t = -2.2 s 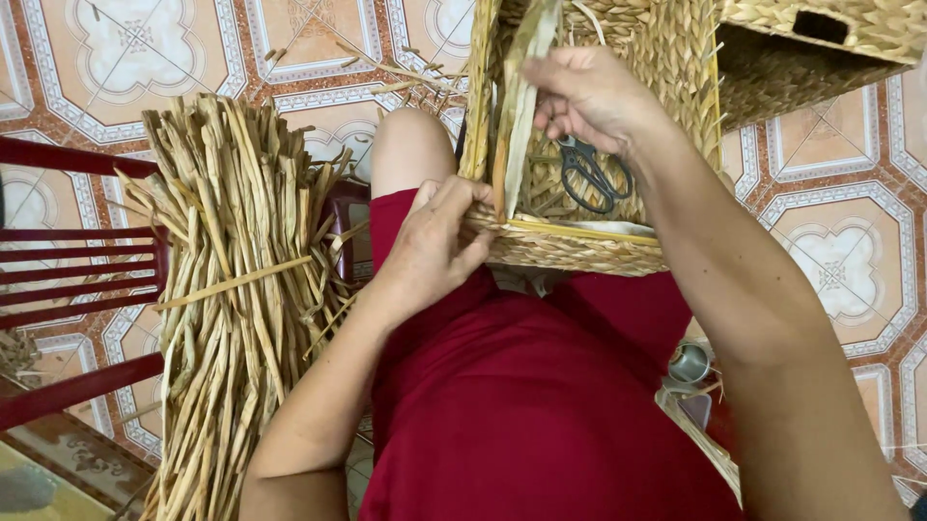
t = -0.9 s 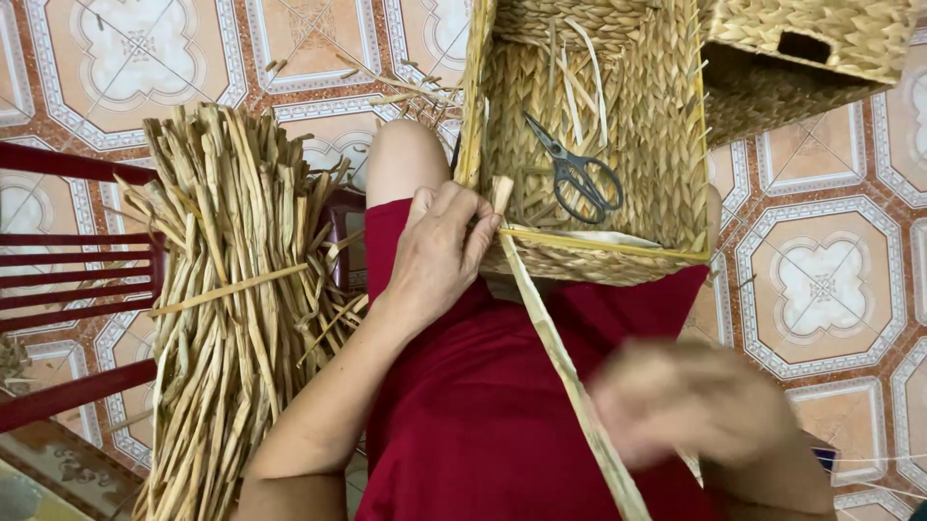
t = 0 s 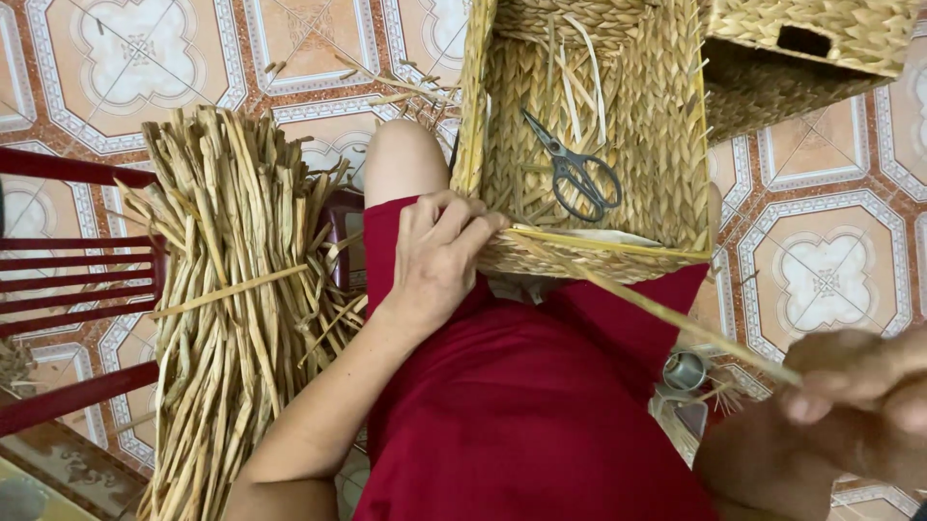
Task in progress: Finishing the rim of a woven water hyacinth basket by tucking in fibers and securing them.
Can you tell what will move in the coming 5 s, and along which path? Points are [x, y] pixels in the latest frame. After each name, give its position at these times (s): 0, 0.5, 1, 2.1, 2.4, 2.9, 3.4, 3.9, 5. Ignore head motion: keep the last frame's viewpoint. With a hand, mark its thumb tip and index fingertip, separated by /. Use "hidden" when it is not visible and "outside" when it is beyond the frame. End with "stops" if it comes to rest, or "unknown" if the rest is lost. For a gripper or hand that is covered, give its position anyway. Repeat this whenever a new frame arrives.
long flat water hyacinth strand: [674, 318] hidden hidden [590, 84] [588, 85] [571, 69] [564, 84] [535, 166] [586, 412]
left hand: [479, 234]/[499, 219] [504, 230]/[501, 220] [513, 249]/[514, 221] [512, 247]/[502, 222] [513, 247]/[502, 223] [513, 246]/[510, 222] [510, 244]/[506, 220] [503, 223]/[500, 225] [503, 213]/[491, 213]

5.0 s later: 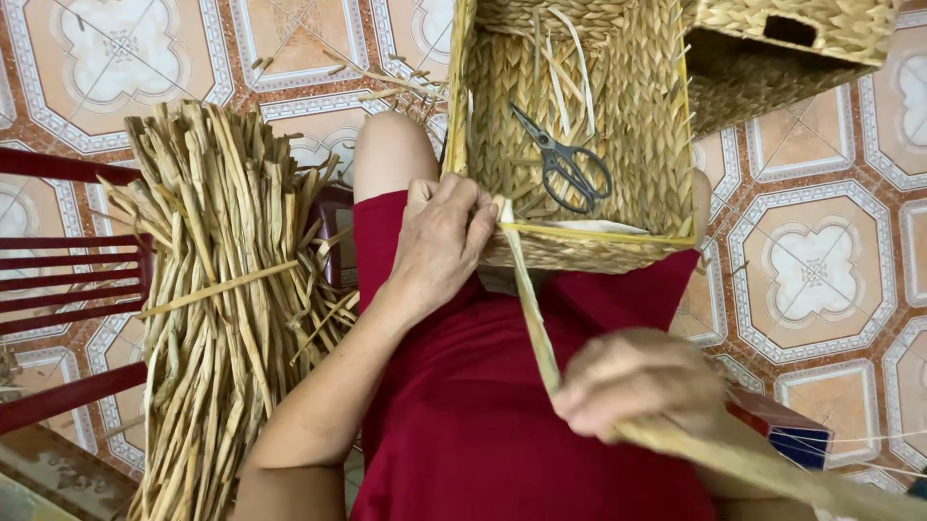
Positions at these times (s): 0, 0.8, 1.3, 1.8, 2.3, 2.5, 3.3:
long flat water hyacinth strand: [579, 402] [647, 101] [604, 94] [570, 88] [549, 85] [538, 103] [607, 384]
left hand: [495, 208]/[483, 208] [514, 237]/[501, 220] [511, 215]/[499, 216] [505, 241]/[497, 219] [500, 238]/[498, 209] [492, 244]/[503, 203] [510, 221]/[493, 217]
right hand: [621, 431]/[582, 413] [810, 140]/[780, 159] unknown

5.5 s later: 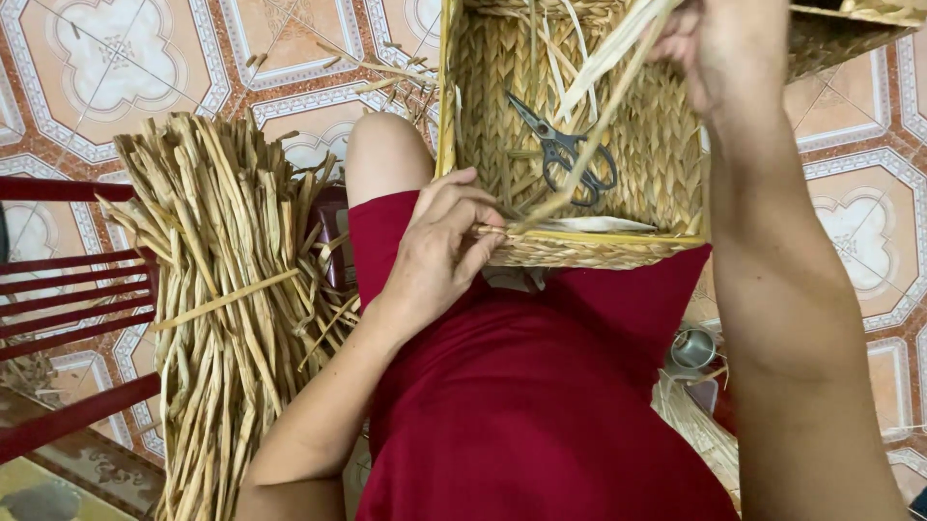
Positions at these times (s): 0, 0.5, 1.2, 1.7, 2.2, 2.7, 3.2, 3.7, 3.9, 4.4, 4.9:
long flat water hyacinth strand: [620, 80] [541, 116] [530, 122] [528, 127] [513, 172] [526, 162] [506, 243] [607, 386] [698, 330] [720, 179] [643, 114]
left hand: [499, 238]/[491, 224] [494, 237]/[489, 217] [496, 238]/[492, 225] [492, 235]/[485, 215] [474, 267]/[497, 221] [520, 236]/[501, 227] [522, 223]/[500, 211] [522, 222]/[497, 213] [518, 218]/[488, 205] [504, 248]/[518, 229] [525, 233]/[514, 226]
right hand: outside [549, 61]/[532, 85] [527, 75]/[519, 102] [526, 75]/[516, 101] [510, 113]/[506, 142] [575, 232]/[570, 226] [509, 281]/[515, 269] [534, 324]/[520, 289] [690, 323]/[661, 315] [780, 162]/[740, 169] [568, 290]/[569, 249]

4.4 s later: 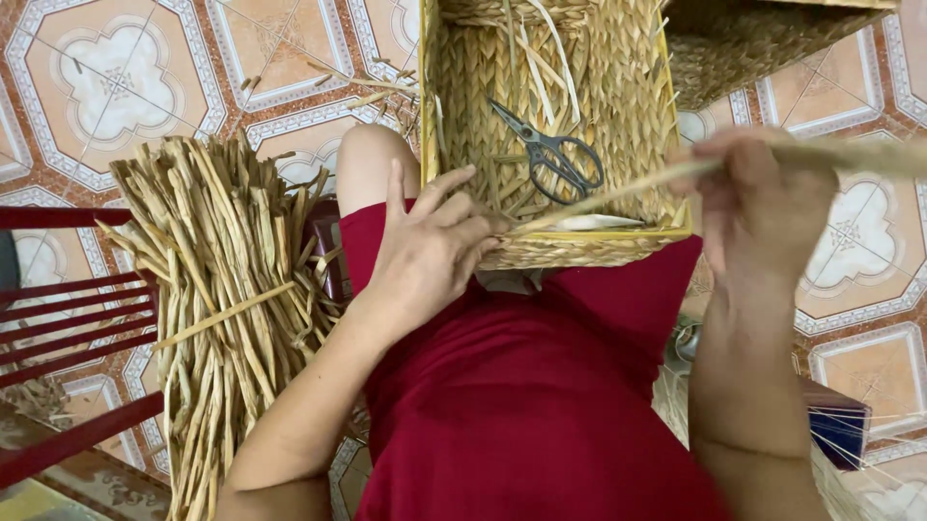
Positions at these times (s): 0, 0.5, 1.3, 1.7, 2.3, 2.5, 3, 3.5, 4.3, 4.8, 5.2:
long flat water hyacinth strand: [695, 168] [616, 109] [597, 196] [568, 274] [716, 249] [692, 108] [619, 112] [577, 215] [680, 243] [621, 109] [646, 115]
left hand: [491, 248]/[503, 228] [510, 233]/[499, 226] [503, 249]/[511, 235] [509, 251]/[513, 231] [508, 251]/[518, 235] [520, 248]/[537, 228] [537, 236]/[544, 224] [516, 250]/[530, 233] [515, 241]/[520, 228] [538, 243]/[547, 222] [536, 238]/[537, 237]
right hand: [751, 148]/[714, 157] [556, 286]/[555, 246] [555, 295]/[556, 269] [576, 334]/[574, 317] [835, 290]/[739, 275] [806, 119]/[706, 114] [562, 274]/[566, 224] [567, 284]/[567, 266] [763, 249]/[763, 245] [626, 92]/[631, 74] [571, 279]/[575, 238]

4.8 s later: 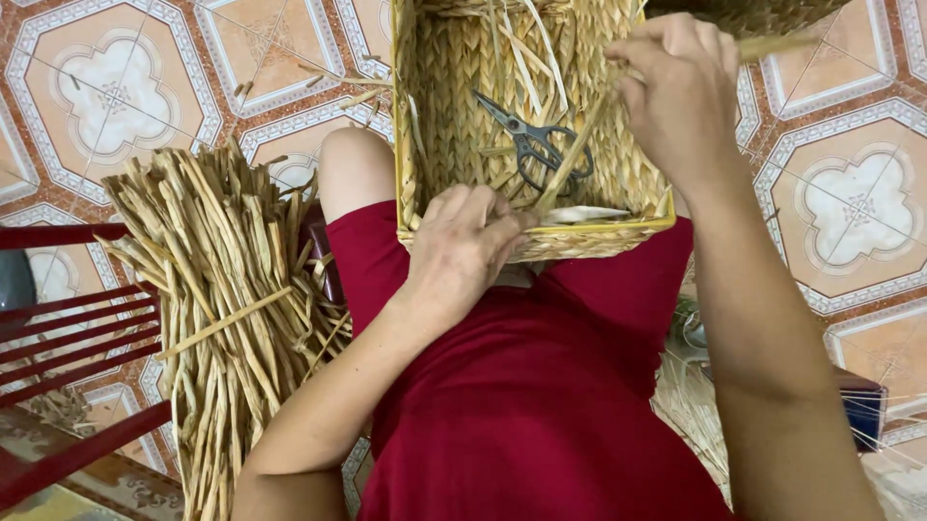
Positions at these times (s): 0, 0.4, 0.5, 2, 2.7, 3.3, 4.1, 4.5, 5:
long flat water hyacinth strand: [605, 98] [630, 103] [629, 104] [674, 236] [656, 94] [553, 261] [705, 155] [576, 128] [561, 247]
left hand: [524, 242]/[532, 220] [525, 236]/[526, 235] [529, 240]/[532, 232] [525, 247]/[538, 221] [538, 232]/[541, 229] [526, 251]/[540, 228] [540, 242]/[555, 228] [563, 237]/[563, 217] [557, 232]/[556, 225]
right hand: [609, 81]/[612, 62] [561, 276]/[562, 234] [551, 273]/[558, 229] [765, 255]/[750, 258] [612, 231]/[608, 223] [563, 297]/[579, 274] [763, 170]/[690, 163] [713, 179]/[661, 174] [570, 271]/[590, 233]

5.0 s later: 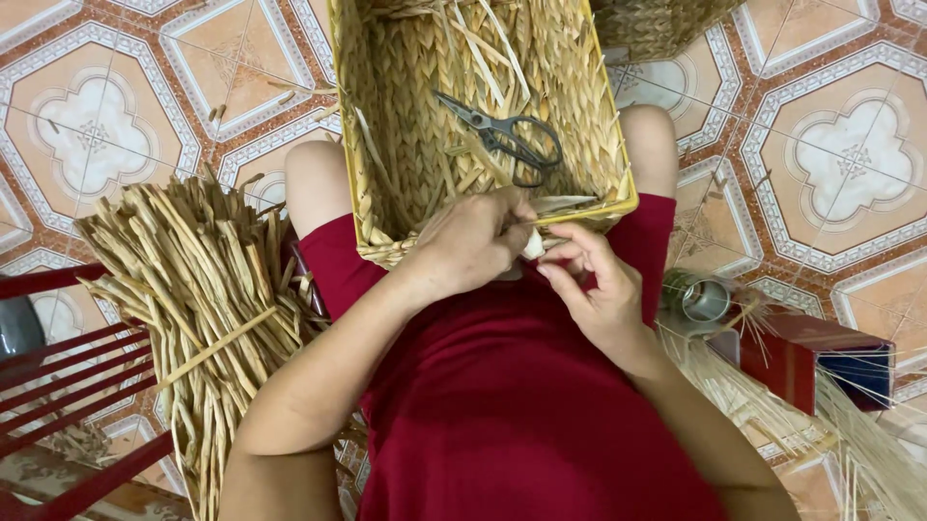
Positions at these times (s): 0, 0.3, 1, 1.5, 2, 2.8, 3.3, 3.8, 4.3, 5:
long flat water hyacinth strand: [530, 243] [529, 246] [546, 267] [600, 178] [563, 113] [537, 248] [542, 262] [687, 175] [596, 111] [580, 137]
left hand: [523, 230]/[523, 222] [513, 236]/[527, 203] [509, 235]/[511, 219] [522, 237]/[529, 213] [519, 225]/[525, 211] [512, 231]/[535, 208] [518, 232]/[540, 202] [564, 230]/[559, 205] [567, 207]/[568, 194] [551, 236]/[546, 211]
right hand: [545, 266]/[558, 226] [529, 274]/[541, 244] [577, 311]/[568, 303] [662, 134]/[672, 133] [574, 136]/[574, 118] [548, 269]/[553, 258] [549, 290]/[542, 278] [742, 176]/[711, 129] [621, 77]/[612, 68] [573, 119]/[558, 115]

